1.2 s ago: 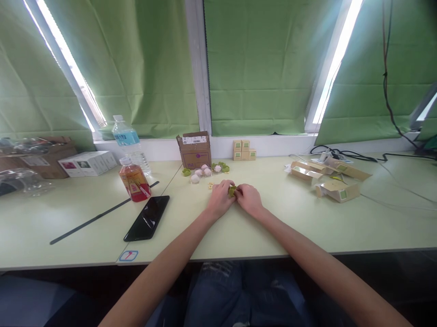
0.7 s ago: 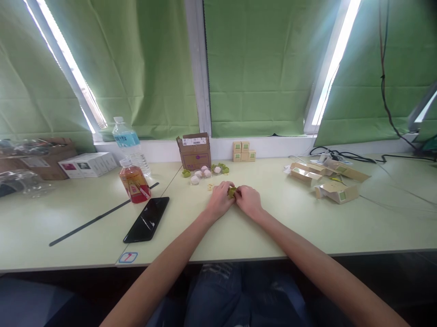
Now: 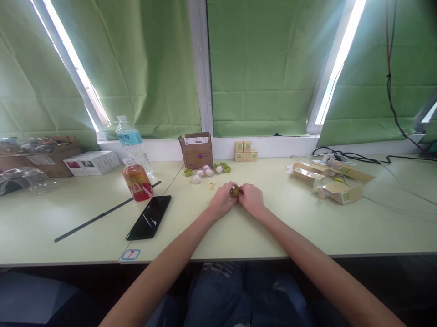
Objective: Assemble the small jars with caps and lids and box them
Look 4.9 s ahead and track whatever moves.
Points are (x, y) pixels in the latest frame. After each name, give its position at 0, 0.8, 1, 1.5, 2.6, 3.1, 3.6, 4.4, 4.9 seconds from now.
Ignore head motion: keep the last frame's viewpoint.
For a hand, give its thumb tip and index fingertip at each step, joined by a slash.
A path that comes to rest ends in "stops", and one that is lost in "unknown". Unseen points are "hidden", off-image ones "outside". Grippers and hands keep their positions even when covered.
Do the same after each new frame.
green square lid: (235, 193) (238, 192) (237, 189) (236, 187) (239, 188) (239, 187) (241, 185) (241, 187) (245, 185)
small clear jar with pale pink cap: (197, 179) (197, 179) (197, 179) (197, 179) (197, 179) (197, 179) (197, 179) (203, 183) (231, 191)
left hand: (235, 199)/(238, 191) (235, 198)/(237, 193) (236, 196)/(239, 194) (232, 191)/(235, 195) (234, 191)/(231, 196) (236, 192)/(235, 196) (217, 186)/(219, 180) (209, 185)/(205, 176) (232, 196)/(232, 188)
right hand: (240, 193)/(237, 197) (238, 191)/(237, 194) (240, 190)/(241, 196) (239, 187)/(236, 190) (234, 181)/(238, 180) (237, 182)/(241, 182) (237, 188)/(240, 180) (238, 191)/(237, 181) (240, 186)/(243, 179)

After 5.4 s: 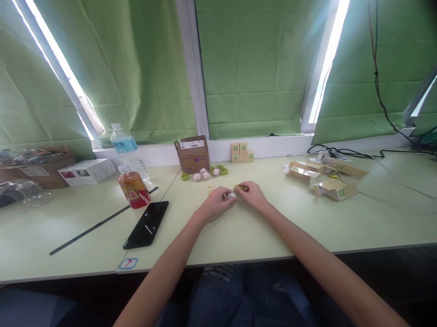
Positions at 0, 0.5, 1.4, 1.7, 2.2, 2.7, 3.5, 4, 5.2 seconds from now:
green square lid: (240, 189) (239, 188) (233, 192) (232, 192) (232, 195) (232, 194) (233, 192) (242, 188) (236, 191)
small clear jar with pale pink cap: (231, 196) (228, 191) (227, 192) (226, 193) (226, 193) (228, 193) (223, 188) (234, 189) (229, 188)
left hand: (236, 198)/(233, 197) (232, 195)/(225, 193) (231, 195)/(226, 193) (234, 195)/(226, 195) (229, 196)/(226, 193) (227, 194)/(224, 194) (221, 184)/(219, 179) (233, 186)/(233, 185) (233, 189)/(230, 185)
right hand: (237, 188)/(237, 190) (233, 189)/(231, 189) (229, 200)/(225, 188) (231, 200)/(225, 190) (230, 200)/(225, 190) (232, 200)/(226, 189) (228, 198)/(226, 186) (238, 186)/(243, 182) (233, 195)/(227, 185)

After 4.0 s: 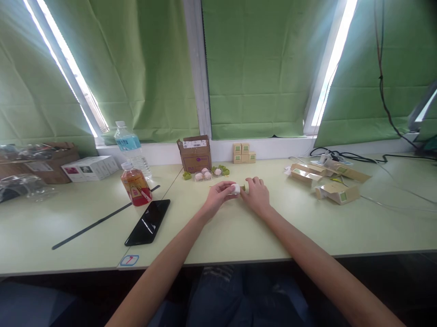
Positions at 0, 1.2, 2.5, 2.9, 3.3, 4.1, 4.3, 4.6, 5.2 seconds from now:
green square lid: (243, 189) (238, 191) stops
left hand: (235, 186)/(235, 185) (234, 189)/(231, 186) (236, 193)/(232, 195) (236, 193)/(232, 195) (236, 193)/(231, 195) (236, 193)/(230, 194) (236, 193)/(230, 193) (235, 191)/(229, 195) (235, 193)/(230, 189)
right hand: (240, 187)/(244, 182) (234, 196)/(229, 185) (235, 197)/(229, 190) (235, 198)/(229, 190) (234, 198)/(230, 190) (236, 197)/(229, 192) (235, 198)/(229, 191) stops

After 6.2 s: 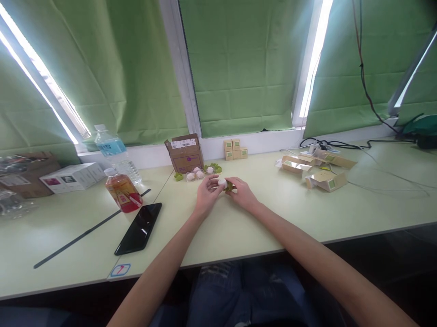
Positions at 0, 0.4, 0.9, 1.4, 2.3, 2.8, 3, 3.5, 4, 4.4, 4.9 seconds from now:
green square lid: (229, 187) (230, 187) (228, 188) (228, 194) (227, 194) (228, 186) (226, 188) (222, 191) stops
small clear jar with pale pink cap: (222, 183) (223, 186) (221, 184) (226, 187) (236, 175) (231, 178) (230, 180) (225, 188) (225, 184) (222, 187) (223, 188)
left hand: (226, 186)/(219, 178) (227, 186)/(223, 183) (225, 185)/(218, 177) (226, 182)/(223, 186) (233, 199)/(229, 185) (232, 190)/(230, 183) (224, 181)/(225, 183) (219, 179)/(222, 184) stops
right hand: (227, 191)/(223, 180) (227, 191)/(222, 181) (230, 193)/(222, 183) (235, 190)/(225, 186) (234, 174)/(236, 169) (233, 175)/(230, 176) (230, 178)/(228, 176) (225, 186)/(221, 183) (222, 184)/(224, 181) (220, 188)/(220, 190) (220, 187)/(221, 193)

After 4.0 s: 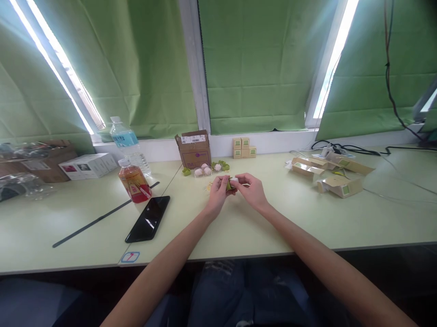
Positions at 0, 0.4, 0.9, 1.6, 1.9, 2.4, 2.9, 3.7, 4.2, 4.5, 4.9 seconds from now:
left hand: (228, 175)/(229, 179) (229, 178)/(228, 181) (228, 177)/(227, 182) (229, 177)/(227, 183) (227, 174)/(228, 186) (230, 176)/(232, 190) (234, 184)/(234, 187) (232, 188)/(230, 188) stops
right hand: (231, 181)/(233, 178) (229, 185)/(228, 187) (228, 184)/(229, 190) (230, 182)/(232, 182) (229, 191)/(227, 180) (229, 191)/(227, 185) (230, 194)/(232, 192) stops

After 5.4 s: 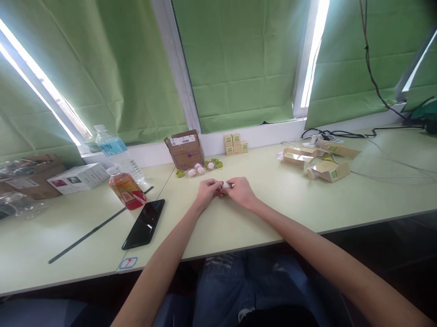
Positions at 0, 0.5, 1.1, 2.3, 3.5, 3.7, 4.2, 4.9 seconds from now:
green square lid: hidden hidden hidden (207, 177) (202, 180) (202, 182) (225, 186) (232, 185)
small clear jar with pale pink cap: (226, 186) (227, 185) (228, 184) (213, 175) hidden hidden (228, 192) (232, 191)
left hand: (224, 183)/(221, 187) (225, 184)/(225, 185) (224, 183)/(224, 184) (207, 169)/(211, 171) (211, 179)/(203, 179) (210, 180)/(205, 181) (232, 189)/(231, 184) (216, 179)/(216, 179)
right hand: (223, 190)/(225, 193) (224, 190)/(227, 193) (223, 189)/(225, 187) (232, 176)/(229, 176) (232, 184)/(227, 185) (232, 184)/(227, 185) (231, 179)/(228, 181) (246, 167)/(243, 168)

